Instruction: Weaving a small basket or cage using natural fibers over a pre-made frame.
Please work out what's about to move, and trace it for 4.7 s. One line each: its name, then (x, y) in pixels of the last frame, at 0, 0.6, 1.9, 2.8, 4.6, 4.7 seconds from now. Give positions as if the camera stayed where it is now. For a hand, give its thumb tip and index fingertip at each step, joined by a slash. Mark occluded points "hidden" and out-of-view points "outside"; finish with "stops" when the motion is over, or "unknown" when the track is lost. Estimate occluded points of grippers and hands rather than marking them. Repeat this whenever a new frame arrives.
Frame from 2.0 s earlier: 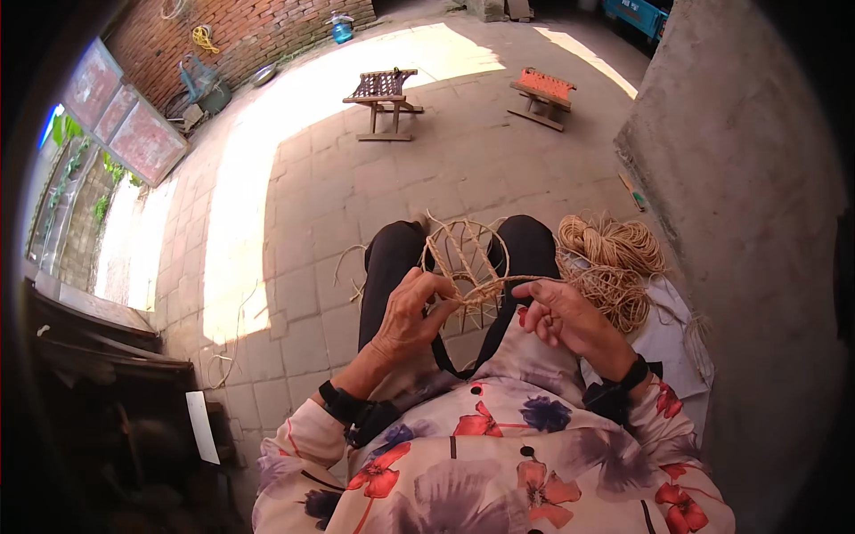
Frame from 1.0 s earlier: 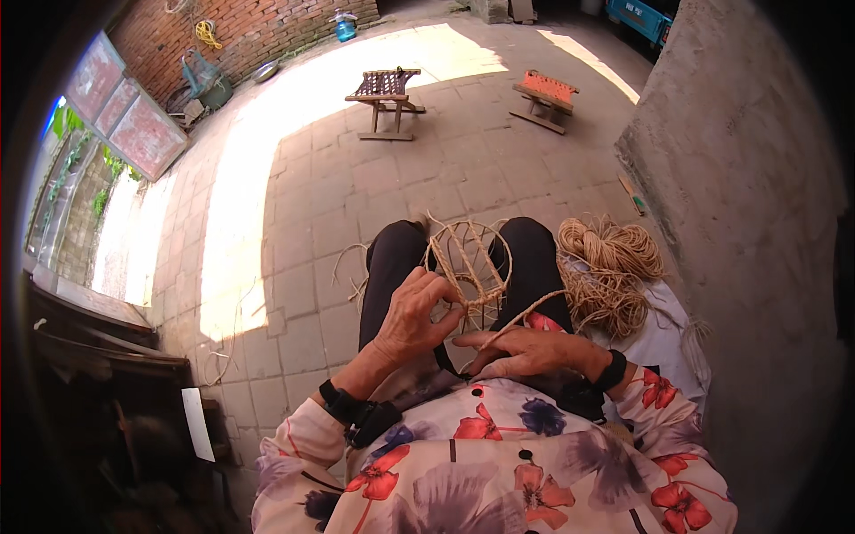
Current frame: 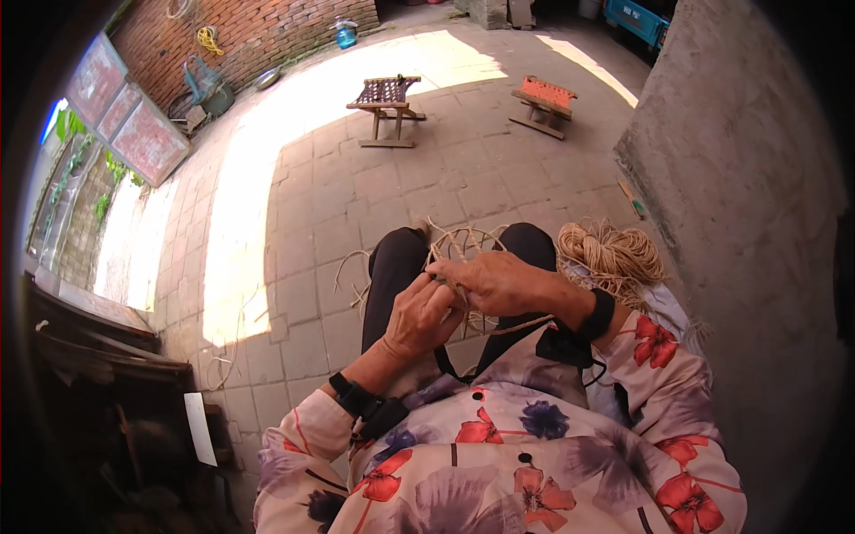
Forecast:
small round basket frame with woven fiber: (466, 271) (468, 280) (468, 272) (478, 269) stops
long strand of tan fiber twine: (521, 324) (521, 327) (543, 256) (529, 192) (518, 304) (518, 304)
left hand: (456, 306)/(452, 303) (461, 319)/(451, 312) (442, 310)/(448, 300) (474, 309)/(477, 296) (462, 315)/(464, 303) (461, 316)/(463, 303)
right hand: (467, 296)/(434, 270) (481, 238)/(470, 229) (525, 259)/(512, 276) (473, 239)/(472, 238) (542, 301)/(543, 296) (535, 306)/(536, 307)

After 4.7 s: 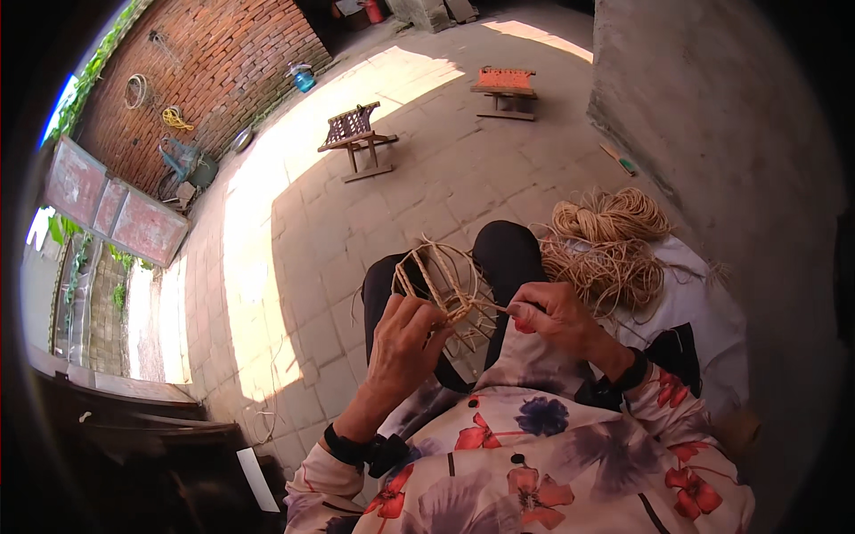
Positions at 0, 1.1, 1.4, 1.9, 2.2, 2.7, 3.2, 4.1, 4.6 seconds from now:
small round basket frame with woven fiber: (442, 287) (461, 297) (452, 293) (447, 296) (457, 293) (463, 287) (463, 287) (447, 299) (439, 297)
long strand of tan fiber twine: (500, 307) (468, 262) (475, 267) (571, 272) (573, 257) (565, 303) (517, 312) (485, 332) (483, 328)
left hand: (447, 332)/(443, 320) (459, 280)/(453, 248) (462, 286)/(460, 262) (470, 262)/(478, 256) (447, 257)/(457, 252) (576, 353)/(602, 341) (476, 286)/(485, 252) (441, 263)/(463, 224) (455, 298)/(480, 264)
right hand: (517, 306)/(520, 306) (484, 290)/(488, 274) (492, 251)/(493, 242) (676, 282)/(691, 274) (715, 284)/(727, 276) (517, 283)/(518, 285) (506, 303)/(509, 304) (464, 296)/(486, 289) (467, 297)/(487, 286)

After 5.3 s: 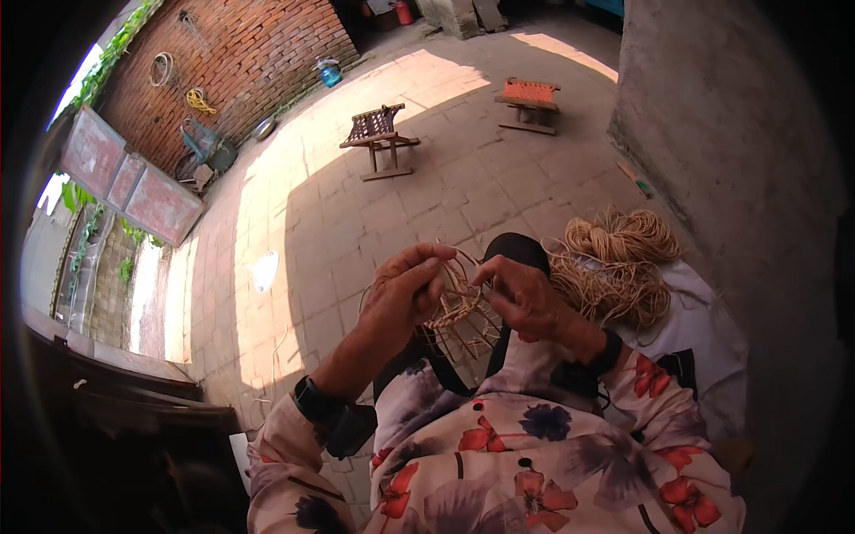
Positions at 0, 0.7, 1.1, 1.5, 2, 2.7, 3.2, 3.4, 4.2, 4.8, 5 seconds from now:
small round basket frame with woven fiber: (454, 299) (386, 316) (393, 314) (410, 307) (401, 300) (408, 304) (409, 300) (373, 310) (369, 309) (361, 314) (358, 316)
long strand of tan fiber twine: (465, 254) (455, 239) (452, 252) (451, 257) (349, 334) (348, 355) (381, 361) (403, 335) (370, 345) (378, 340) (379, 341)
left hand: (433, 264)/(452, 258) (440, 209)/(445, 190) (431, 282)/(446, 235) (435, 293)/(444, 249) (256, 365)/(248, 344) (248, 399)/(261, 401) (304, 355)/(300, 351) (415, 339)/(405, 320) (422, 334)/(424, 336) (433, 332)/(433, 341) (434, 333)/(435, 341)
right hand: (495, 299)/(484, 282) (471, 334)/(460, 312) (471, 325)/(467, 309) (474, 321)/(468, 301) (475, 316)/(469, 295) (498, 274)/(486, 253) (462, 291)/(440, 280) (445, 303)/(421, 292) (460, 333)/(455, 310) (450, 334)/(452, 313) (446, 331)/(453, 315)

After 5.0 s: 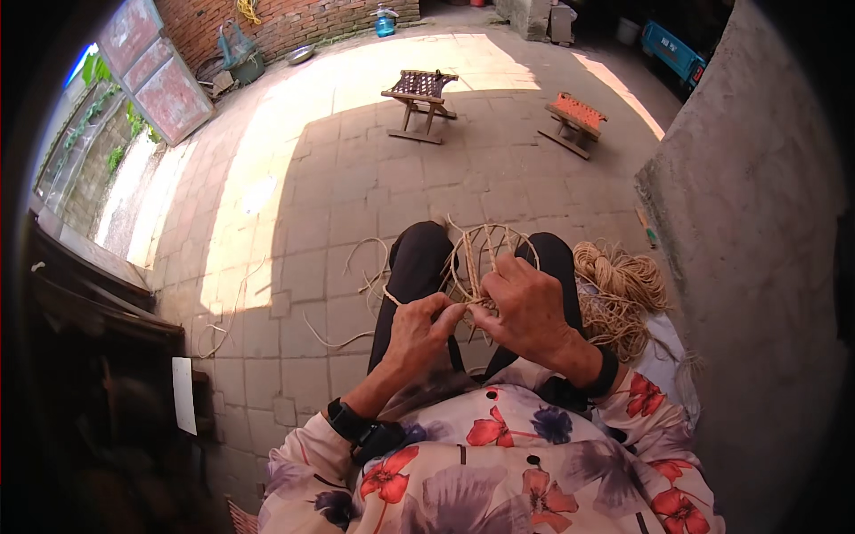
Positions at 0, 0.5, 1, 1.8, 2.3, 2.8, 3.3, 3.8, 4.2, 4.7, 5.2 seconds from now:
small round basket frame with woven fiber: (489, 267) (493, 266) (493, 267) (490, 280) (500, 277) (500, 276) (507, 277) (503, 275) (496, 278) (477, 279) (480, 279)
long strand of tan fiber twine: (394, 300) (387, 308) (397, 317) (509, 293) (608, 272) (581, 294) (568, 282) (565, 218) (542, 227) (553, 285) (549, 335)
left hand: (459, 308)/(452, 316) (458, 310)/(458, 299) (474, 320)/(482, 295) (472, 312)/(476, 318) (485, 312)/(487, 316) (488, 320)/(489, 299) (497, 318)/(492, 307) (509, 299)/(502, 297) (508, 329)/(498, 305) (484, 327)/(476, 305) (494, 319)/(499, 294)
right hand: (478, 309)/(493, 296) (485, 300)/(495, 294) (496, 297)/(499, 283) (556, 272)/(549, 257) (728, 216)/(705, 222) (714, 267)/(730, 241) (583, 279)/(561, 278) (520, 249)/(516, 247) (503, 275)/(505, 255) (601, 295)/(598, 279) (670, 353)/(673, 363)

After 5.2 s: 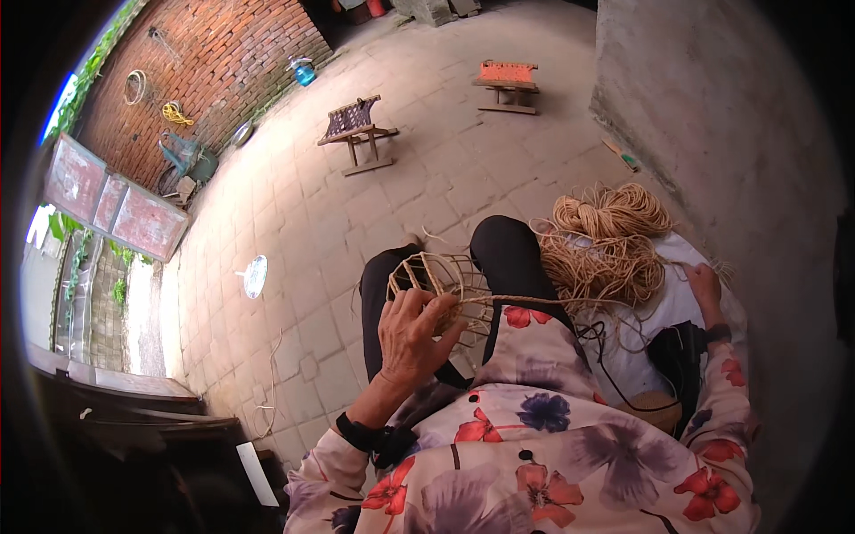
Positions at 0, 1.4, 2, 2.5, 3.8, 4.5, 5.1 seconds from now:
long strand of tan fiber twine: (568, 302) (478, 297) (470, 291) (483, 120) (475, 280) (430, 292) (430, 253)
left hand: (464, 322)/(456, 299) (461, 302)/(469, 273) (454, 286)/(452, 244) (292, 187)/(276, 134) (460, 284)/(470, 259) (377, 314)/(387, 299) (426, 230)/(426, 209)
right hand: (697, 275)/(705, 284) (474, 308)/(489, 307) (471, 301)/(483, 296) (569, 194)/(576, 233) (484, 299)/(486, 293) (469, 310)/(453, 294) (464, 329)/(454, 302)

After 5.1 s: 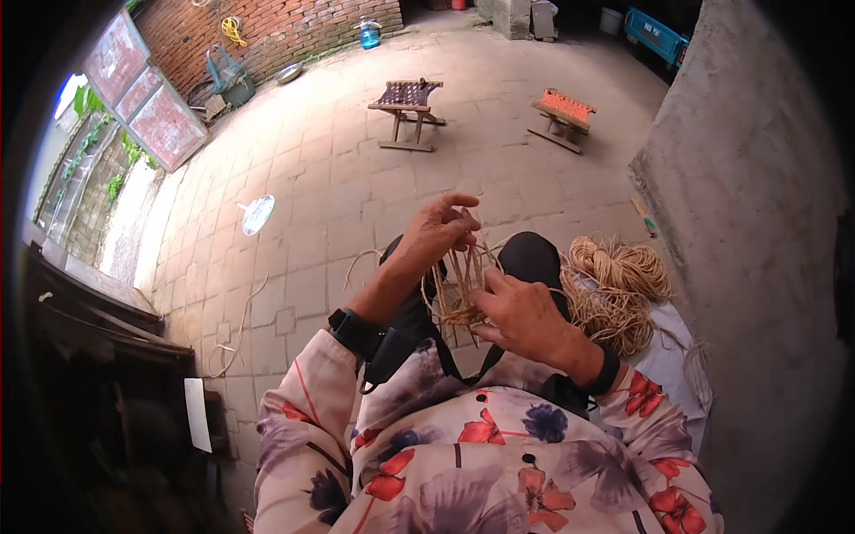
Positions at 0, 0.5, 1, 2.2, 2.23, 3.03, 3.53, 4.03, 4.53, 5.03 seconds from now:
small round basket frame with woven fiber: (461, 287) (467, 286) (469, 285) (475, 287) (474, 287) (481, 283) (480, 289) stops
long strand of tan fiber twine: (468, 247) (469, 262) (404, 313) (378, 320) (378, 320) (377, 350) (377, 349) (393, 329) (398, 320) (565, 262)
left hand: (473, 224)/(477, 204) (466, 281)/(481, 234) (363, 324)/(366, 303) (440, 324)/(435, 325) (442, 323)/(436, 324) (448, 327)/(454, 316) (447, 322)/(455, 313) (449, 325)/(467, 320) (453, 329)/(467, 326) (457, 322)/(463, 317)
right hand: (481, 329)/(481, 301) (483, 326)/(482, 305) (485, 323)/(477, 302) (495, 291)/(482, 287) (499, 289)/(486, 285) (526, 262)/(520, 254) (521, 278)/(513, 267) (488, 303)/(470, 264) (478, 315)/(445, 281) (653, 200)/(658, 192)

